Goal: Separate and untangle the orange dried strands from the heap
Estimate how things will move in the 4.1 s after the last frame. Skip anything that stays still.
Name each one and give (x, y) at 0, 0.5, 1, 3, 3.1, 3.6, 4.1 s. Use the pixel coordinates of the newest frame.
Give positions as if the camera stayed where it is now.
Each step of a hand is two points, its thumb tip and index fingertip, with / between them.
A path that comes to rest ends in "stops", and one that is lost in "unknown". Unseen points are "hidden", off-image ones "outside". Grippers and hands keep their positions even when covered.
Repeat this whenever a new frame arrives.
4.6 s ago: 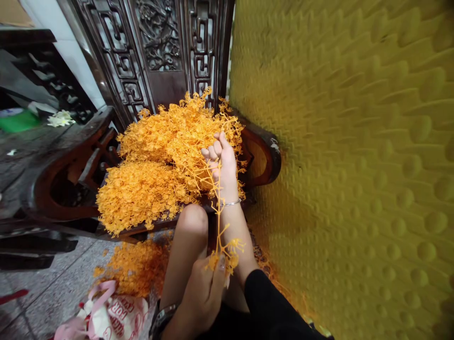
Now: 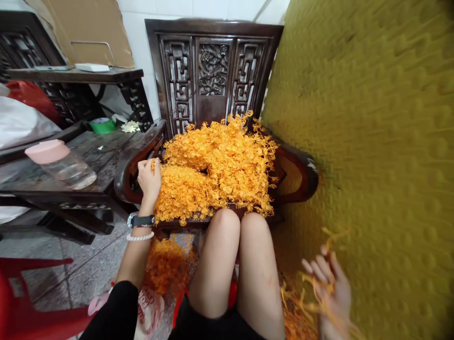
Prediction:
orange branching sprig: hidden hidden hidden (321, 136) (311, 142) (292, 150) (349, 167)
left hand: (158, 162)/(158, 160) (170, 175)/(160, 166) (175, 180)/(168, 171) (267, 143)/(254, 137) (261, 140)/(251, 133) unknown

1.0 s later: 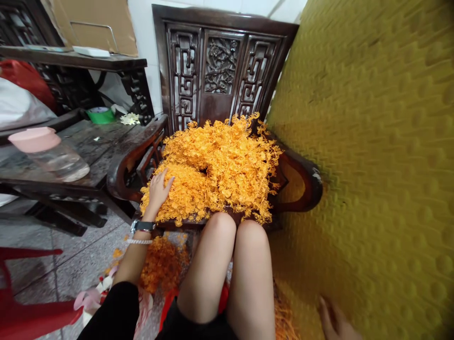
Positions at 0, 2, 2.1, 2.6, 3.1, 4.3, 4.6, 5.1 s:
orange branching sprig: hidden (336, 147) (324, 152) (303, 160) (368, 186) outside (402, 146) (385, 196)
left hand: (172, 179)/(166, 169) (273, 148)/(259, 140) (267, 145)/(257, 136) unknown
right hand: (313, 292)/(312, 296) outside/(425, 82) (424, 88)/(391, 90) (340, 96)/(318, 103) (438, 106)/(406, 107) unknown

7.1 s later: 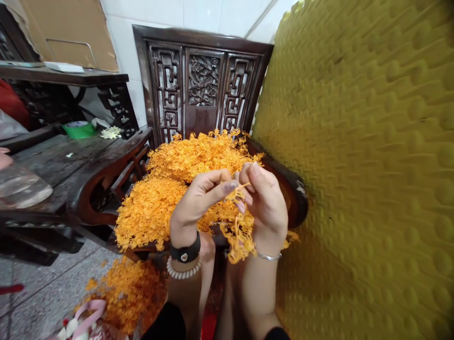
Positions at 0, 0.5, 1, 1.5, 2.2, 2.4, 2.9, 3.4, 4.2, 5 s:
orange branching sprig: (240, 215) (252, 226) (266, 225) (267, 213) (246, 202) (236, 213) (229, 216) (223, 221) (231, 205) (237, 215)
left hand: (234, 182)/(228, 197) (198, 162)/(214, 180) (229, 167)/(222, 170) (265, 222)/(271, 206) (225, 170)/(223, 169) (225, 174)/(223, 175) (231, 177)/(220, 180) (225, 174)/(224, 185) (146, 161)/(151, 179) (242, 188)/(230, 201)
right hand: (251, 165)/(252, 194) (282, 154)/(264, 182) (333, 154)/(293, 176) (346, 166)/(297, 156) (281, 177)/(290, 157) (251, 184)/(245, 181) (227, 184)/(227, 193) (219, 189)/(226, 199) (252, 172)/(253, 193) (269, 168)/(247, 198)

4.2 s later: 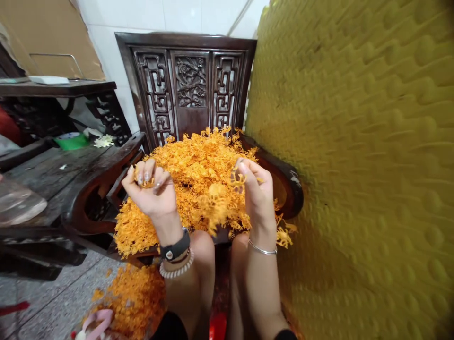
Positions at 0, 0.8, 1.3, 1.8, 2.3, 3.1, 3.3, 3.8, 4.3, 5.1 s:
orange branching sprig: (221, 198) (228, 208) (234, 211) (204, 191) (215, 186) (215, 216) (214, 217) (215, 219) (230, 207) (235, 197)
left hand: (133, 163)/(141, 181) (230, 180)/(220, 195) (230, 173)/(235, 162) (197, 162)/(217, 165) (174, 156)/(185, 154) (198, 168)/(207, 186) (206, 177)/(221, 206) (221, 175)/(213, 190) (202, 158)/(209, 183) (199, 164)/(204, 164)
right hand: (238, 163)/(243, 185) (254, 158)/(237, 191) (242, 161)/(226, 195) (207, 189)/(231, 208) (229, 196)/(240, 217) (232, 209)/(245, 216) (225, 202)/(237, 212) (212, 203)/(217, 205) (246, 196)/(248, 207) (257, 167)/(257, 187)

